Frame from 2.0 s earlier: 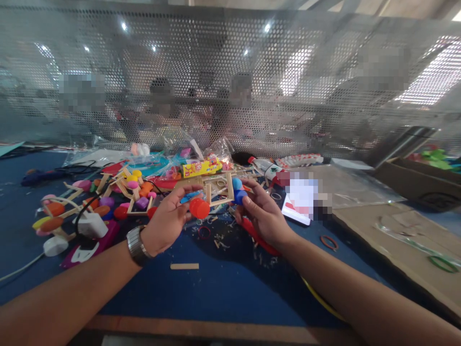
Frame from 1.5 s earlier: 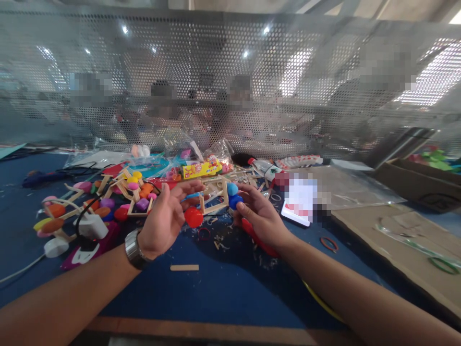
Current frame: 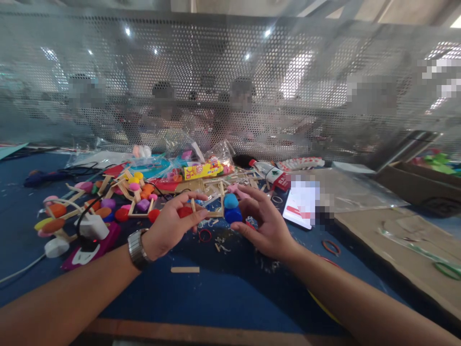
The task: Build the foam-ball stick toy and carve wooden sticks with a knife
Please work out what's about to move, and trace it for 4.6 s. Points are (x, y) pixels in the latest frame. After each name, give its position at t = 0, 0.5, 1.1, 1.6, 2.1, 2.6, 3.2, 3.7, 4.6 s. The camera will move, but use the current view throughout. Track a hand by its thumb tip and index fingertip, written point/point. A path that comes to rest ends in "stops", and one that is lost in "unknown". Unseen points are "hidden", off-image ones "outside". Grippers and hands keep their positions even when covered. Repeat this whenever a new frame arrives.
wooden stick toy with red and blue caps: (214, 213) (214, 215) (214, 215) (214, 215) (210, 220) (212, 212) (219, 201) (215, 216) (217, 220)
left hand: (212, 210)/(208, 199) (214, 213)/(207, 204) (216, 215)/(206, 202) (216, 215)/(204, 198) (230, 237)/(221, 223) (228, 235)/(222, 219) (212, 214)/(198, 188) (215, 219)/(208, 216) (211, 222)/(207, 223)
right hand: (230, 224)/(235, 188) (224, 233)/(226, 191) (223, 235)/(227, 201) (226, 235)/(228, 202) (222, 250)/(229, 210) (220, 241)/(235, 207) (233, 212)/(241, 192) (233, 227)/(230, 194) (231, 226)/(214, 216)

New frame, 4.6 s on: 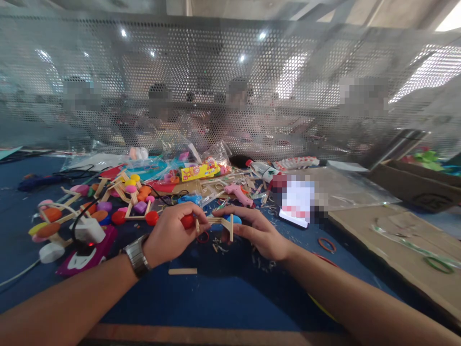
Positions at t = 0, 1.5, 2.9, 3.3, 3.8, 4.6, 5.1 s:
wooden stick toy with red and blue caps: (215, 221) (214, 220) (215, 211) (213, 224) (207, 238) stops
left hand: (209, 224)/(205, 225) (210, 225)/(203, 224) (209, 231)/(211, 206) (224, 264)/(215, 194) (219, 227)/(224, 212) (216, 227)/(218, 214) (216, 223)/(217, 214)
right hand: (228, 227)/(211, 218) (228, 240)/(215, 218) (236, 210)/(236, 220) (233, 216)/(222, 201) (225, 242)/(225, 215) (225, 238)/(239, 248) (225, 232)/(239, 243)

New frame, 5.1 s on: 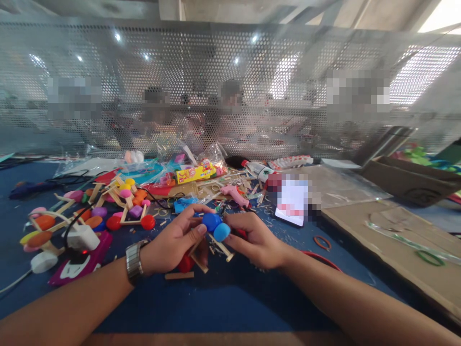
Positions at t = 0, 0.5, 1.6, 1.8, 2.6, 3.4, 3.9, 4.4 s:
wooden stick toy with red and blue caps: (205, 238) (205, 239) (202, 248) (201, 248) (199, 256) (198, 259) (196, 259) (194, 255)
left hand: (211, 225)/(213, 216) (213, 228)/(214, 215) (220, 236)/(214, 230) (220, 233)/(212, 231) (221, 238)/(212, 240) (220, 243)/(212, 256) (216, 240)/(209, 258) (211, 233)/(207, 262)
right hand: (221, 235)/(236, 245) (220, 236)/(234, 246) (226, 245)/(234, 250) (225, 245)/(227, 244) (227, 250)/(218, 244) (226, 263)/(217, 254) (225, 254)/(213, 256) (222, 285)/(206, 250)

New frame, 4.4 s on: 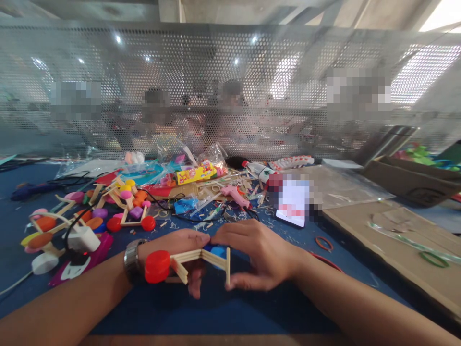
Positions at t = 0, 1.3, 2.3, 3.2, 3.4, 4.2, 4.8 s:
wooden stick toy with red and blue caps: (194, 257) (212, 224) (213, 229) (212, 225) (213, 226) (210, 225) (206, 219)
left hand: (211, 234)/(208, 263) (209, 229)/(197, 223) (209, 229)/(202, 230) (209, 227)/(198, 225) (209, 229)/(195, 228) (208, 222)/(198, 218) (207, 221)/(195, 216)
right hand: (222, 286)/(206, 251) (232, 220)/(222, 218) (225, 230)/(212, 229) (220, 241)/(207, 216) (220, 240)/(209, 229) (244, 203)/(226, 205) (229, 206)/(220, 189)

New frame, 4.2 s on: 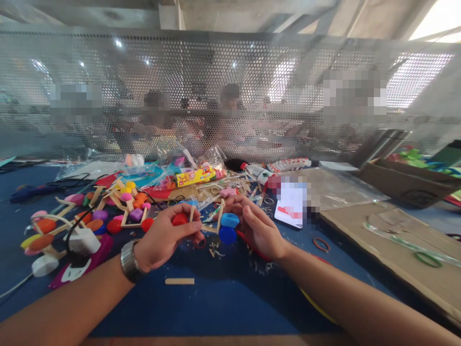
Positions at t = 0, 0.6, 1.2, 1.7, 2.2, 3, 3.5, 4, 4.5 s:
wooden stick toy with red and blue caps: (210, 227) (198, 222) (183, 218) (186, 217) (194, 212) (196, 217) (175, 191) (207, 225) (217, 248)
left hand: (209, 223)/(198, 219) (207, 222)/(195, 218) (205, 217)/(195, 216) (205, 219)/(200, 223) (207, 222)/(206, 223) (206, 219)/(202, 222) (180, 197)/(182, 201) (212, 227)/(204, 231) (212, 249)/(211, 252)
right hand: (244, 205)/(226, 207) (229, 208)/(220, 191) (228, 195)/(223, 191) (230, 215)/(228, 229) (228, 224)/(219, 234) (230, 210)/(224, 207) (224, 220)/(218, 225) (230, 208)/(225, 212) (234, 204)/(229, 209)

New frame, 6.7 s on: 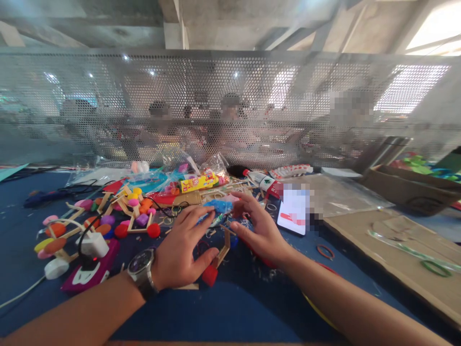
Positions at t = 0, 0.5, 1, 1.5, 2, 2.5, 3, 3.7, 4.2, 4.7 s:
small clear bag of blue material: (218, 206) (227, 228) (219, 236) (220, 238) (219, 236) (218, 235) (216, 235) (216, 235) (214, 242) (218, 235)
left hand: (215, 248)/(222, 214) (222, 254)/(219, 206) (221, 255)/(222, 221) (216, 248)/(220, 229) (213, 244)/(218, 228) (208, 242)/(216, 226) (206, 239)/(216, 227) (213, 240)/(217, 232) (216, 243)/(219, 238) (214, 239)/(215, 232)
right hand: (229, 221)/(229, 195) (224, 238)/(221, 221) (221, 257)/(218, 220) (228, 257)/(226, 228) (224, 246)/(222, 232) (223, 240)/(217, 234) (225, 236)/(219, 234) (227, 234)/(219, 233) (222, 244)/(213, 236) (231, 232)/(223, 231)

